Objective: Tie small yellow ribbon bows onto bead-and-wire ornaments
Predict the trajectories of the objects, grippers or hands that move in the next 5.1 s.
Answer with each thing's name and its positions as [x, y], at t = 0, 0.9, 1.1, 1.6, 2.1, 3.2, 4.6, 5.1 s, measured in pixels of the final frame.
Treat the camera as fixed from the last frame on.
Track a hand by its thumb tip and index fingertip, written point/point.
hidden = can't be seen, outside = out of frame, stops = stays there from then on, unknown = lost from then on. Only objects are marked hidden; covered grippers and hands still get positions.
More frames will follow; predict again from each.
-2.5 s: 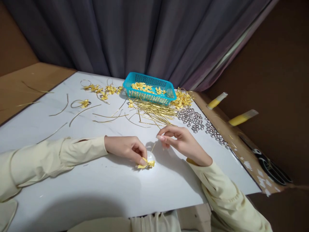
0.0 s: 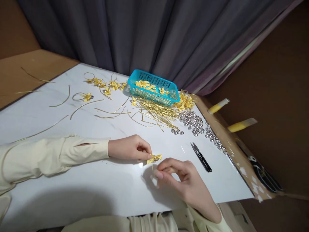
yellow ribbon bow ornament with bead and wire loop: [154, 159] [156, 152] [157, 150] [159, 152] [159, 151] [158, 154] [161, 156] [159, 151]
left hand: [154, 158]/[149, 163] [156, 154]/[153, 160] [156, 152]/[155, 158] [157, 156]/[157, 164] [156, 152]/[156, 160] [154, 152]/[152, 159] [157, 157]/[157, 164] [156, 152]/[153, 161]
right hand: [157, 176]/[156, 176] [160, 160]/[161, 169] [158, 160]/[156, 158] [160, 157]/[158, 160] [156, 161]/[156, 160] [160, 157]/[165, 156] [168, 161]/[159, 157] [177, 157]/[171, 155]

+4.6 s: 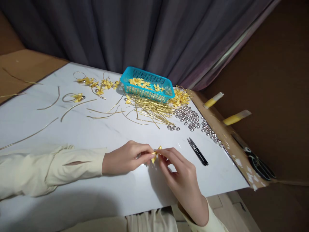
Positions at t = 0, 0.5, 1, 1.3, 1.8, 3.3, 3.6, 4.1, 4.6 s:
yellow ribbon bow ornament with bead and wire loop: [156, 154] [154, 149] [151, 148] [148, 152] [150, 155] [145, 158] [145, 159] [144, 158] [146, 157]
small black thread snips: [198, 152] [198, 152] [198, 152] [198, 152] [198, 152] [191, 161] [190, 157] [186, 160] [198, 154]
left hand: [153, 155]/[153, 162] [152, 149]/[149, 159] [150, 148]/[146, 156] [148, 150]/[148, 151] [164, 163]/[164, 164] [165, 153]/[164, 157] [166, 152]/[164, 156] [165, 149]/[166, 151] [163, 150]/[166, 152]
right hand: [164, 158]/[155, 155] [173, 153]/[167, 152] [172, 153]/[168, 153] [171, 157]/[165, 158] [178, 156]/[172, 162] [185, 157]/[191, 161] [194, 161]/[192, 164] [183, 161]/[175, 158] [198, 153]/[194, 149]

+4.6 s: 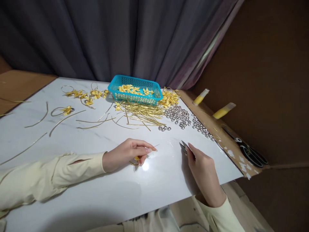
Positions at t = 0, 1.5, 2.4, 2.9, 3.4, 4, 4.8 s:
yellow ribbon bow ornament with bead and wire loop: [136, 160] [139, 166] [155, 165] [157, 165] [153, 157] [151, 150] [155, 154]
left hand: [152, 150]/[156, 153] [155, 156]/[156, 160] [154, 150]/[157, 134] [158, 158]/[159, 154] [157, 162]/[154, 152] [151, 151]/[147, 152] [154, 156]/[153, 157]
right hand: [188, 149]/[185, 146] [157, 143]/[147, 149] [153, 151]/[149, 155] [156, 146]/[151, 141] [156, 147]/[151, 141] [163, 156]/[160, 157] [153, 163]/[148, 169]

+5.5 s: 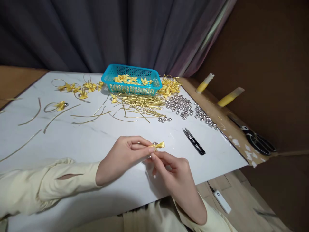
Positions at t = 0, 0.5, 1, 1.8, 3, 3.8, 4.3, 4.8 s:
yellow ribbon bow ornament with bead and wire loop: [156, 146] [157, 145] [155, 147] [156, 149] [155, 116] [142, 135] [150, 161] [150, 153]
small black thread snips: [194, 142] [194, 142] [194, 142] [194, 142] [195, 135] [174, 146] [179, 147] [174, 168]
left hand: [155, 149]/[155, 151] [156, 147]/[156, 148] [154, 148]/[155, 150] [154, 146]/[154, 148] [154, 112]/[157, 115] [147, 125]/[160, 129] [165, 155]/[160, 161] [160, 144]/[157, 152]
right hand: [153, 157]/[147, 159] [152, 153]/[146, 153] [162, 156]/[154, 152] [164, 156]/[163, 158] [200, 139]/[196, 142] [161, 151]/[162, 157] [169, 153]/[168, 148] [171, 156]/[161, 176]

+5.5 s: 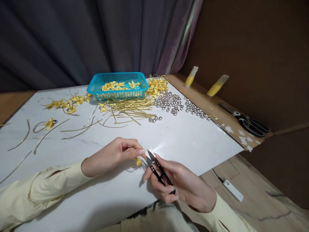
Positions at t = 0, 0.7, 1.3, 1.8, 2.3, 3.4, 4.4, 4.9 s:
yellow ribbon bow ornament with bead and wire loop: [138, 162] [138, 167] [132, 170] [131, 172] [127, 171] [96, 175] [100, 165] [102, 167]
small black thread snips: [159, 170] [158, 166] [156, 163] [155, 163] [157, 160] [166, 138] stops
left hand: [146, 151]/[145, 160] [148, 156]/[146, 169] [147, 156]/[146, 169] [146, 157]/[146, 168] [143, 157]/[141, 167] [114, 163]/[115, 170] [115, 155]/[113, 163] [115, 154]/[111, 164]
right hand: [155, 153]/[148, 179] [155, 149]/[156, 177] [151, 151]/[152, 170] [151, 151]/[153, 171] [154, 148]/[153, 166] [132, 140]/[138, 145] [143, 188]/[138, 158] [162, 203]/[155, 197]

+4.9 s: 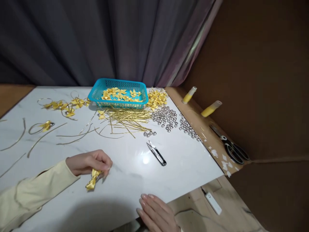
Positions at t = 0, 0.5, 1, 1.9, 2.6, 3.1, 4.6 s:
yellow ribbon bow ornament with bead and wire loop: [93, 180] [94, 178] [93, 180] [94, 178] [98, 171] [117, 153] [131, 152]
left hand: [107, 169]/[102, 176] [106, 168]/[99, 175] [108, 169]/[101, 175] [106, 168]/[101, 175] [114, 158]/[109, 165] [129, 143]/[128, 145] [127, 149]/[131, 147]
right hand: [143, 218]/[138, 211] [142, 217]/[139, 213] [168, 202]/[157, 201] [209, 125]/[210, 126] [206, 121]/[211, 118] [129, 142]/[121, 141] [132, 143]/[136, 143]

